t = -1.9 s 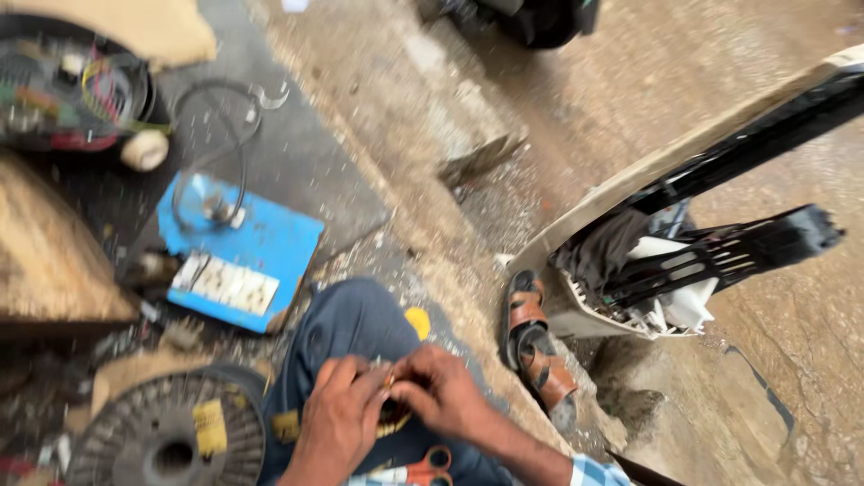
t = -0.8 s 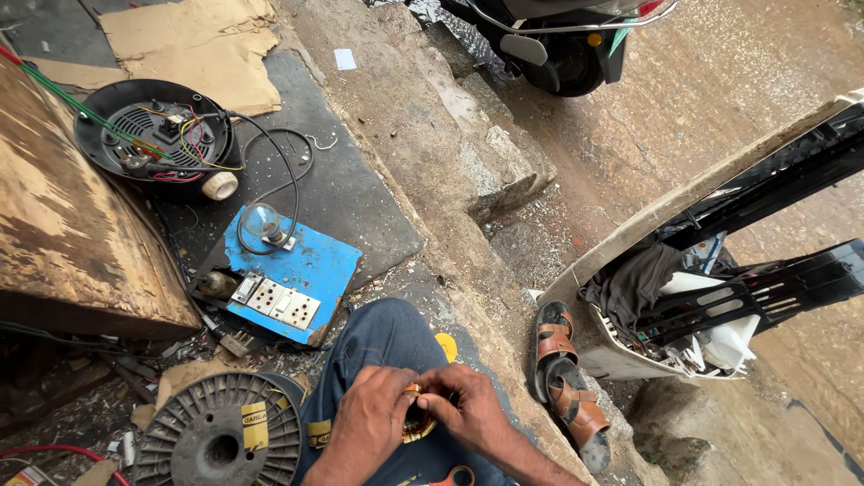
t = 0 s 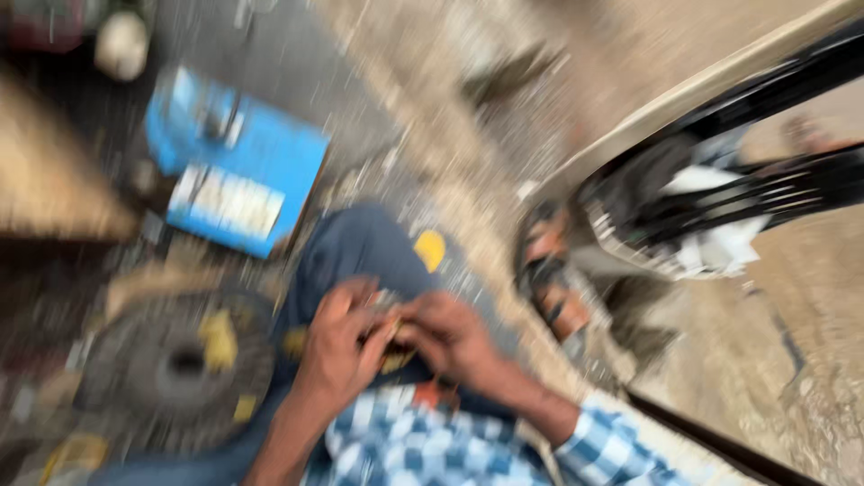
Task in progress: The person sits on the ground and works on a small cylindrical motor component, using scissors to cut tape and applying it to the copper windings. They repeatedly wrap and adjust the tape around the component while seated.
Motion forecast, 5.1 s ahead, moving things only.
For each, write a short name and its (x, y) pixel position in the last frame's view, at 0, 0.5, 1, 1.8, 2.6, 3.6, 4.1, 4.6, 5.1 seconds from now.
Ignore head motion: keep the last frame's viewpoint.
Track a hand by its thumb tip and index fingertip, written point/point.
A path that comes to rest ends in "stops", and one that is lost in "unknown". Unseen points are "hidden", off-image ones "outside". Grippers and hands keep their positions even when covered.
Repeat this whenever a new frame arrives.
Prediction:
copper-wound motor stator: (390, 335) (392, 350) (391, 345) (393, 323) (383, 315) (391, 317) (380, 314) (383, 307) (387, 310)
left hand: (388, 325)/(383, 312) (398, 385)/(386, 369) (394, 373)/(390, 362) (378, 313)/(385, 294) (375, 293)/(373, 289) (373, 303)/(379, 291) (375, 306)/(374, 280) (395, 345)/(384, 341) (395, 350)/(393, 340)
right hand: (401, 331)/(398, 314) (413, 373)/(411, 356) (408, 362)/(408, 347) (407, 314)/(404, 305) (397, 297)/(391, 287) (425, 261)/(417, 252) (373, 244)/(376, 219) (411, 344)/(403, 328) (419, 327)/(413, 306)

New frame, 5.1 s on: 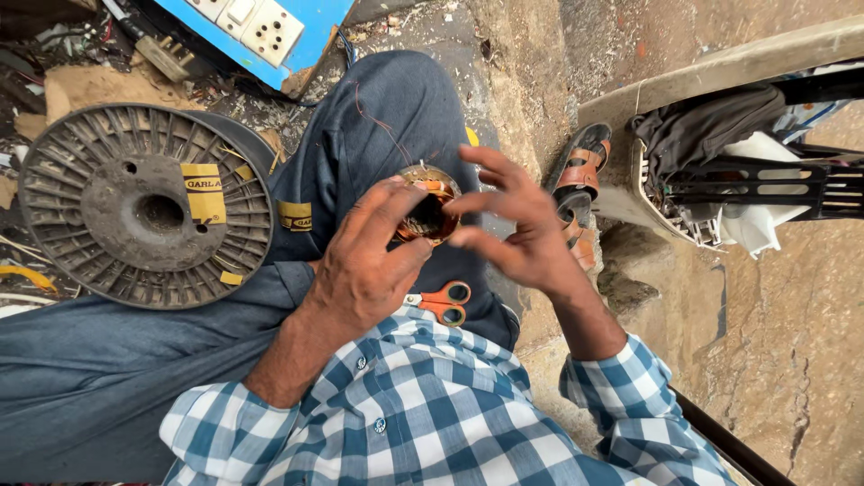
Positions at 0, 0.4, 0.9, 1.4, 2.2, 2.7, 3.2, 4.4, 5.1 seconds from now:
copper-wound motor stator: (424, 207) (421, 204) (427, 211) (425, 198) (416, 184) (416, 184) (425, 205) stops
left hand: (422, 254)/(424, 243) (425, 250)/(432, 238) (424, 211)/(438, 186) (418, 191)/(414, 177) (414, 193)/(407, 179) (410, 171)/(392, 178) (412, 201)/(407, 183) (407, 195)/(398, 142) (433, 161)/(435, 89)
right hand: (457, 236)/(456, 210) (452, 215)/(456, 204) (447, 218)/(467, 201) (440, 195)/(447, 181) (422, 178)/(441, 191) (421, 171)/(442, 184) (458, 196)/(462, 195) (474, 184)/(473, 163) (459, 125)/(462, 121)

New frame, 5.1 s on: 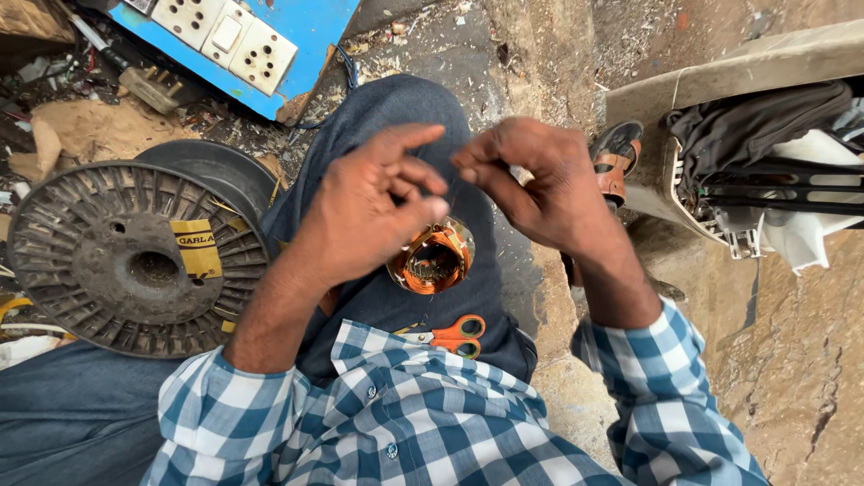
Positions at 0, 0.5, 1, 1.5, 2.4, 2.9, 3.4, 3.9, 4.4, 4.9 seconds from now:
copper-wound motor stator: (431, 255) (431, 255) (431, 256) (432, 253) (439, 244) (437, 251) (450, 223) (451, 232) (447, 225) (460, 204)
left hand: (437, 204)/(438, 128) (376, 97)/(346, 20) (396, 287)/(391, 252) (364, 325)/(352, 296) (421, 272)/(415, 271) (445, 281)/(433, 269) (405, 254)/(423, 239) (445, 249)/(425, 217) (428, 230)/(424, 203) (451, 251)/(439, 247)
right hand: (465, 168)/(468, 163) (512, 183)/(518, 168) (466, 285)/(480, 229) (430, 300)/(439, 267) (444, 285)/(433, 276) (437, 250)/(410, 213) (470, 214)/(465, 178) (490, 210)/(482, 196) (472, 212)/(475, 191) (519, 154)/(517, 126)

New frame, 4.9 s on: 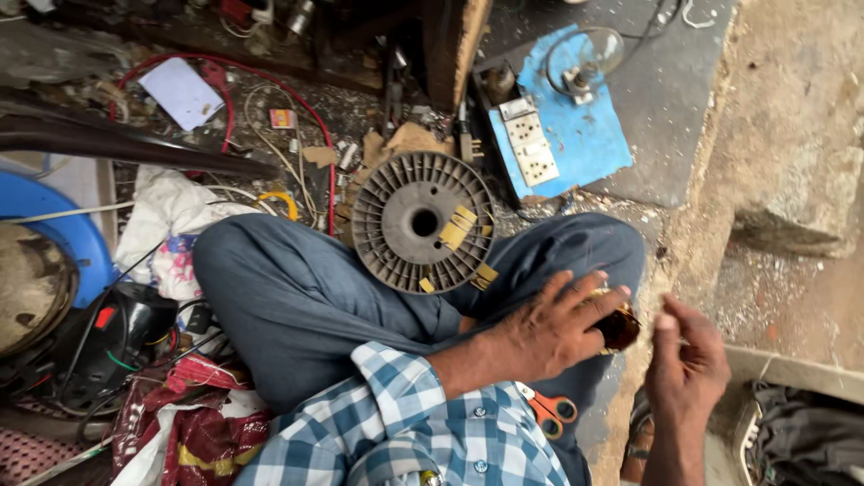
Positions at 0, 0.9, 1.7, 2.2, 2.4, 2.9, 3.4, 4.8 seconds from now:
copper-wound motor stator: (612, 321) (601, 313) (601, 313) (601, 313) (601, 313) (601, 313) (601, 313) (596, 331)
dark blue smartphone: hidden hidden hidden outside (308, 107) (339, 140) (342, 162) (342, 162)
left hand: (589, 348)/(579, 341) (319, 30)/outside unknown
right hand: (669, 316)/(672, 299) (726, 256)/(685, 230) (716, 242)/(685, 228) (715, 273)/(682, 242) (711, 280)/(677, 244) (738, 335)/(696, 290) (649, 363)/(650, 357) (590, 370)/(600, 368)

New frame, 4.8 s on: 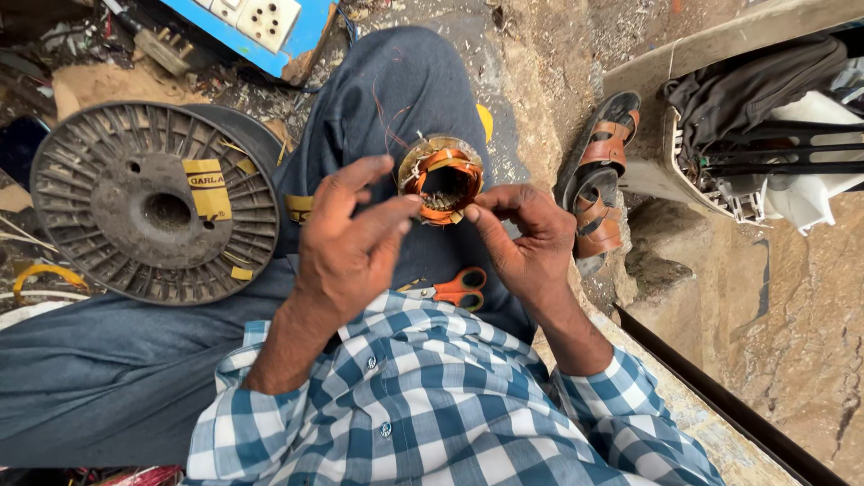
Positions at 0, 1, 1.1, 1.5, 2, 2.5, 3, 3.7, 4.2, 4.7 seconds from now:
copper-wound motor stator: (441, 180) (444, 178) (444, 175) (440, 183) (427, 192) stops
orange-handled scissors: (450, 290) (450, 290) (450, 290) (450, 290) (438, 287) (438, 273) (362, 305) (355, 298) (356, 295) (364, 291)
yellow printed tape piece: (208, 189) (208, 189) (208, 189) (208, 189) (212, 172) (236, 205) (282, 237) (286, 236) (295, 232) (311, 245)
left hand: (403, 221)/(415, 198) (373, 201)/(367, 165) (411, 218)/(401, 170) (415, 158)/(424, 137) (230, 183)/(205, 132) (248, 200)/(229, 186) (293, 228)/(260, 195) (302, 224)/(271, 197) (308, 226)/(279, 199) (318, 239)/(296, 213)
right hand: (472, 212)/(482, 202) (522, 176)/(516, 149) (512, 151)/(499, 128) (491, 198)/(491, 166) (481, 287)/(463, 268) (470, 285)/(441, 243) (405, 331)/(366, 273) (388, 321)/(353, 269) (385, 316)/(354, 268) (382, 308)/(356, 262)

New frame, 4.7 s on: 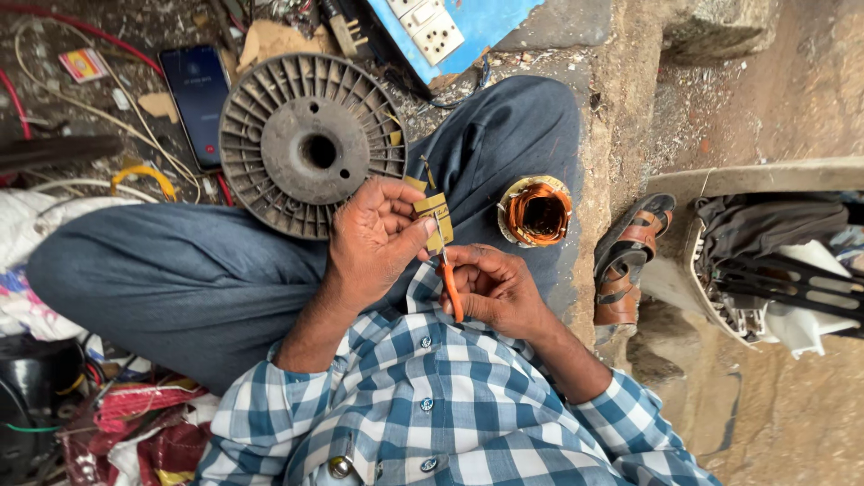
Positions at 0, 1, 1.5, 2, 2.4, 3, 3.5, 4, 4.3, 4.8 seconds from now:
copper-wound motor stator: (535, 212) (535, 212) (535, 212) (535, 212) (537, 213) (535, 215) (535, 215) (535, 214) (539, 213) (543, 239)
orange-handled scissors: (450, 279) (447, 279) (502, 310) (511, 322) stops
yellow printed tape piece: (433, 221) (433, 224) (367, 199) (346, 180) (360, 174) (419, 201) (466, 222) (473, 218) (479, 220) (455, 213)
left hand: (428, 222)/(418, 194) (445, 234)/(446, 212) (373, 198)/(379, 186) (335, 179)/(339, 162) (350, 179)/(356, 154) (424, 255)/(437, 248) (458, 227)/(461, 208) (463, 228)/(479, 217) (471, 229)/(478, 197) (448, 224)/(444, 187)
right hand: (453, 302)/(443, 255) (451, 303)/(440, 256) (510, 334)/(512, 317) (537, 309)/(541, 301) (565, 240)/(577, 229) (482, 296)/(474, 261) (526, 296)/(531, 278) (529, 252)/(539, 239) (557, 225)/(577, 183) (557, 249)/(578, 221)

